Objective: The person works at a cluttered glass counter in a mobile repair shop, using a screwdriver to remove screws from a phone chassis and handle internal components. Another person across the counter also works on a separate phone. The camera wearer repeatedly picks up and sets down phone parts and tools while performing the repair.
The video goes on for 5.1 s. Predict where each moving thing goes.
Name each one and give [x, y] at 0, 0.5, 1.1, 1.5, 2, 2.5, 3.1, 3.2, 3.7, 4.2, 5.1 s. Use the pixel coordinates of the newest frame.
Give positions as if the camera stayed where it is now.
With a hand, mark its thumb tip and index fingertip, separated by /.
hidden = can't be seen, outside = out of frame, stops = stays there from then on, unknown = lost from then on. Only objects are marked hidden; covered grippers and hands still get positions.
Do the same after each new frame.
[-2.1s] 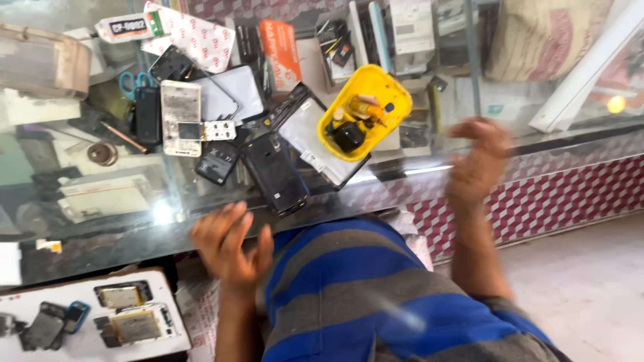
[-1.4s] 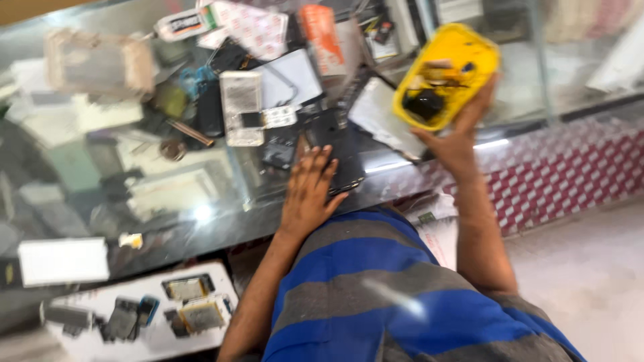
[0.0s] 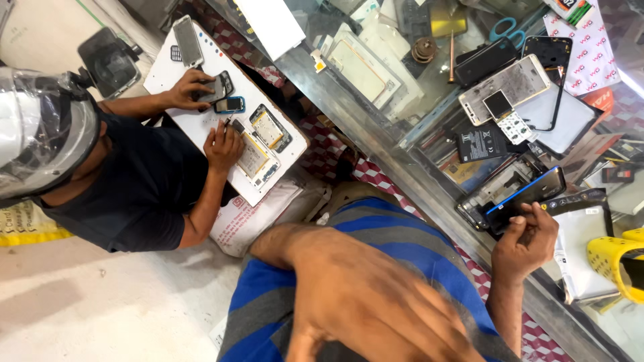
black phone back cover with blue edge: [526, 199] [539, 199] [576, 207] [572, 211] [572, 206] [584, 213] stops
copper-coloured screwdriver: [452, 60] [452, 60] [452, 60] [452, 60] [452, 60] [452, 60] [452, 60] [452, 60] hidden hidden [501, 200]
left hand: outside/[412, 359] outside/[404, 351] [474, 328]/[499, 317] [490, 230]/[513, 200] [485, 217]/[497, 200] [476, 185]/[473, 188] [460, 358]/outside [402, 326]/[463, 335] [473, 102]/[476, 90] [461, 105]/[469, 97] [466, 197]/[478, 187]
right hand: [524, 216]/[535, 208] [512, 213]/[522, 205] [527, 227]/[547, 217] [516, 232]/[545, 216] [525, 241]/[537, 229] [472, 237]/[499, 216] [496, 226]/[519, 214] [496, 226]/[518, 214] [484, 229]/[502, 214] [497, 231]/[505, 216] [500, 220]/[524, 203]

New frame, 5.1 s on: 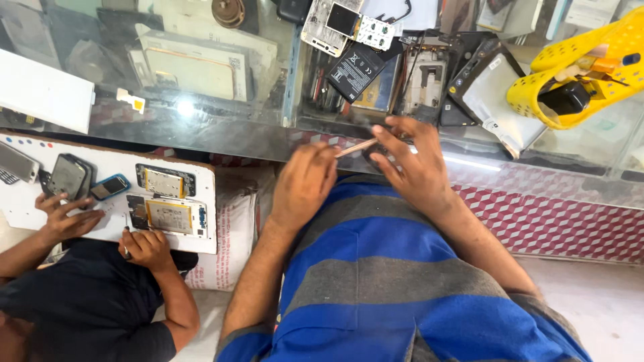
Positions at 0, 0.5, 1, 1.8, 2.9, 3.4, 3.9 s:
copper-coloured screwdriver: [356, 148] [421, 142] [484, 136] [493, 142] [506, 140] [502, 144] [502, 143]
left hand: [332, 160]/[331, 148] [388, 182]/[394, 160] outside/[464, 355] [364, 360]/outside outside outside outside
right hand: [376, 158]/[380, 133] [391, 170]/[394, 160] [463, 142]/[462, 136] [481, 143]/[485, 133] [492, 138]/[494, 128] stops

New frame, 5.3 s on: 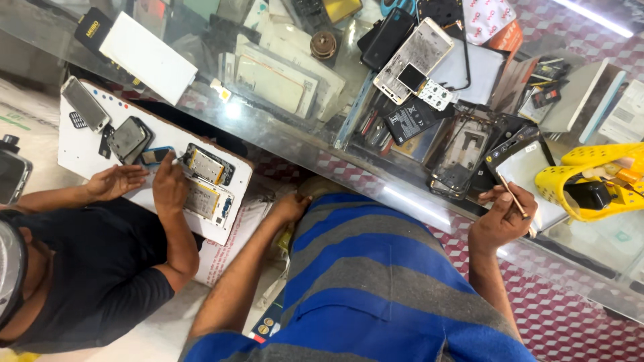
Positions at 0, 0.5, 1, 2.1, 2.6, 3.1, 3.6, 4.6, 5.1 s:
round brown metal disc: [323, 45] [323, 45] [323, 45] [347, 62] [356, 66] [357, 68] [360, 70] [362, 79] [360, 84]
left hand: [313, 197]/[305, 203] [339, 213]/[326, 206] [339, 77]/[319, 39] [353, 75]/[341, 43] [354, 83]/[358, 44] [357, 83]/[360, 50] [366, 79]/[363, 55] [364, 76]/[364, 67] [361, 81]/[363, 76]

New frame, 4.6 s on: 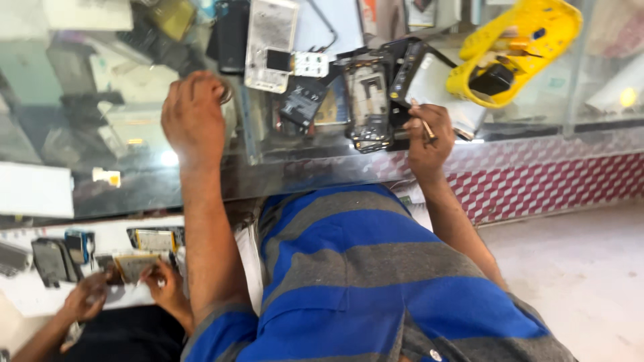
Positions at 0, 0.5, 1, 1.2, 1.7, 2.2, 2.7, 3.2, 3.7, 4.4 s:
copper-coloured screwdriver: [423, 121] [422, 121] [428, 120] [428, 119] [428, 118] [426, 117] [422, 116] [422, 112] [423, 108] [418, 109]
left hand: [220, 89]/[213, 82] [218, 96]/[215, 91] [225, 92]/[217, 90] [226, 94]/[218, 91] [230, 93]/[222, 91] [230, 93]/[222, 90] [225, 95]/[214, 92] [222, 94]/[213, 88] [223, 96]/[215, 97] [220, 96]/[211, 94]

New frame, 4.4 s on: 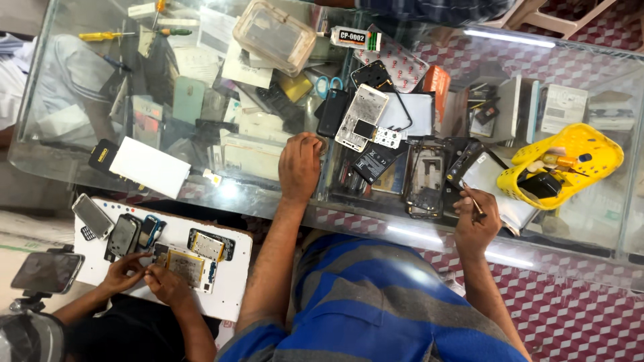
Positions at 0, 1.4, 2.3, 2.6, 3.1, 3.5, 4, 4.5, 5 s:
copper-coloured screwdriver: [472, 199] [462, 196] [472, 186] [471, 184] [471, 183] [473, 182] [473, 186] stops
right hand: [468, 196]/[466, 189] [459, 196]/[458, 188] [467, 182]/[467, 177] [466, 181]/[466, 176] [466, 180]/[466, 173] [468, 181]/[468, 173] [468, 184]/[469, 175] stops

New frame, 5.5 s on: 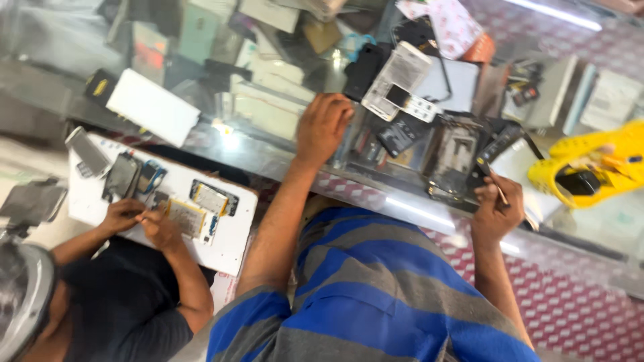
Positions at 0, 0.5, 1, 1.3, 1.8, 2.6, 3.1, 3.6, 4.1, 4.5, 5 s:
copper-coloured screwdriver: [497, 187] [503, 185] [512, 192] [514, 194] [497, 194] [498, 191] [494, 183] [489, 183] [474, 184] [475, 185] [465, 181]
black phone inner frame: [454, 158] [454, 158] [454, 158] [454, 158] [454, 158] [448, 159] [454, 146] [434, 126] [436, 132] [431, 141] [435, 150]
silver phone chassis: [457, 154] [457, 154] [457, 154] [457, 154] [457, 154] [457, 154] [457, 154] [466, 151] [470, 150] [474, 143] [463, 148]
left hand: [352, 112]/[347, 108] [361, 101]/[356, 100] [365, 102]/[359, 100] [362, 106]/[360, 103] [356, 111]/[352, 102] [439, 195]/[446, 177] [437, 179]/[438, 171] [415, 153]/[416, 150] [430, 161]/[426, 130] [433, 171]/[438, 145] [422, 177]/[420, 164]
right hand: [493, 183]/[493, 175] [498, 182]/[500, 176] [508, 186]/[507, 180] [509, 188]/[507, 183] [496, 195]/[497, 186] [499, 187]/[493, 176] [480, 178]/[491, 168] [477, 180]/[485, 172] [447, 192]/[469, 175] [450, 190]/[466, 179] [455, 188]/[455, 177]

